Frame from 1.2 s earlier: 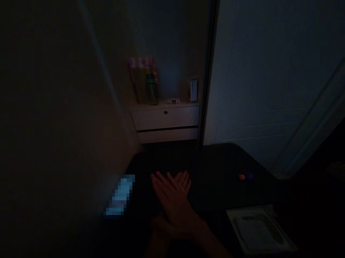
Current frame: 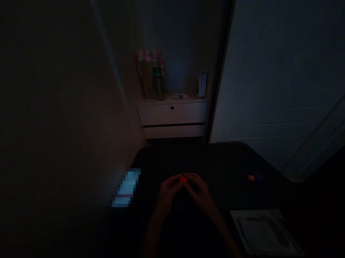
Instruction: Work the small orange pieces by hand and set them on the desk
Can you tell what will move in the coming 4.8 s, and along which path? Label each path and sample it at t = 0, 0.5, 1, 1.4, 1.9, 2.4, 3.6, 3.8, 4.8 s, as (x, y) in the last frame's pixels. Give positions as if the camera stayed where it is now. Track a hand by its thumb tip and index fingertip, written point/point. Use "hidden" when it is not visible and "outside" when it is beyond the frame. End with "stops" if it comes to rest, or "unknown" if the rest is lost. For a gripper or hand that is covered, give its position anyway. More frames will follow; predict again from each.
left hand: (183, 181)/(182, 175) (184, 182)/(184, 176) (186, 183)/(186, 181) (187, 183)/(185, 177) (185, 181)/(185, 177) (185, 181)/(184, 179) (183, 181)/(183, 181) (184, 182)/(183, 182) (184, 182)/(183, 178)
right hand: (185, 183)/(182, 175) (186, 182)/(183, 177) (186, 185)/(185, 182) (188, 180)/(188, 179) (185, 184)/(184, 176) (186, 182)/(184, 180) (185, 185)/(182, 181) (186, 185)/(183, 183) (187, 182)/(184, 180)

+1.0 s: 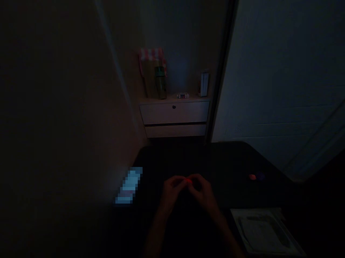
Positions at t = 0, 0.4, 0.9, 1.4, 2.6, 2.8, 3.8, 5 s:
orange clay piece: (189, 182) (188, 179) (187, 179) (187, 179) (187, 182) (189, 182) (184, 180) (177, 181)

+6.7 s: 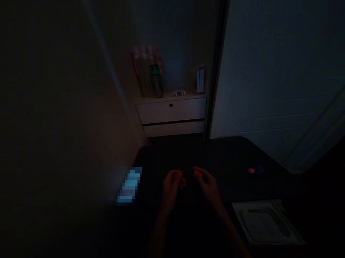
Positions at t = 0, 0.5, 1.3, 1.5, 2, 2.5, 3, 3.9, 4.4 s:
orange clay piece: (180, 176) (180, 177) (178, 179) (178, 179) (179, 177) (180, 177) (179, 181) (181, 173) (189, 169)
small orange clay piece: (197, 173) (194, 175) (193, 173) (193, 173) (194, 172) (193, 174) (199, 172) (208, 171) (208, 171)
left hand: (180, 171)/(182, 173) (182, 172)/(183, 172) (178, 171)/(179, 172) (176, 170)/(180, 172) (181, 173)/(185, 172) (180, 172)/(183, 171) (177, 171)/(184, 181) (178, 166)/(182, 167) (187, 171)/(187, 167)
right hand: (195, 172)/(193, 169) (190, 176)/(191, 171) (191, 175)/(192, 170) (191, 174)/(191, 170) (193, 172)/(192, 171) (192, 173)/(191, 172) (199, 172)/(197, 169) (187, 173)/(186, 167) (191, 170)/(189, 166)

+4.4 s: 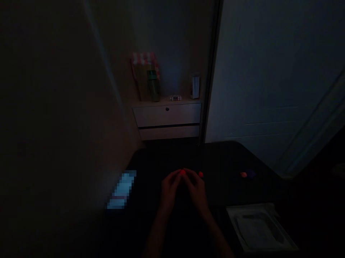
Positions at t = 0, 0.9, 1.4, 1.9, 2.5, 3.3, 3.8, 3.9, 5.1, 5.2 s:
right hand: (184, 173)/(183, 170) (182, 176)/(181, 173) (183, 176)/(181, 176) (183, 177)/(180, 172) (183, 178)/(179, 175) (179, 182)/(176, 171) (180, 179)/(178, 171) (182, 178)/(179, 171) (185, 177)/(180, 173) (185, 176)/(180, 173)

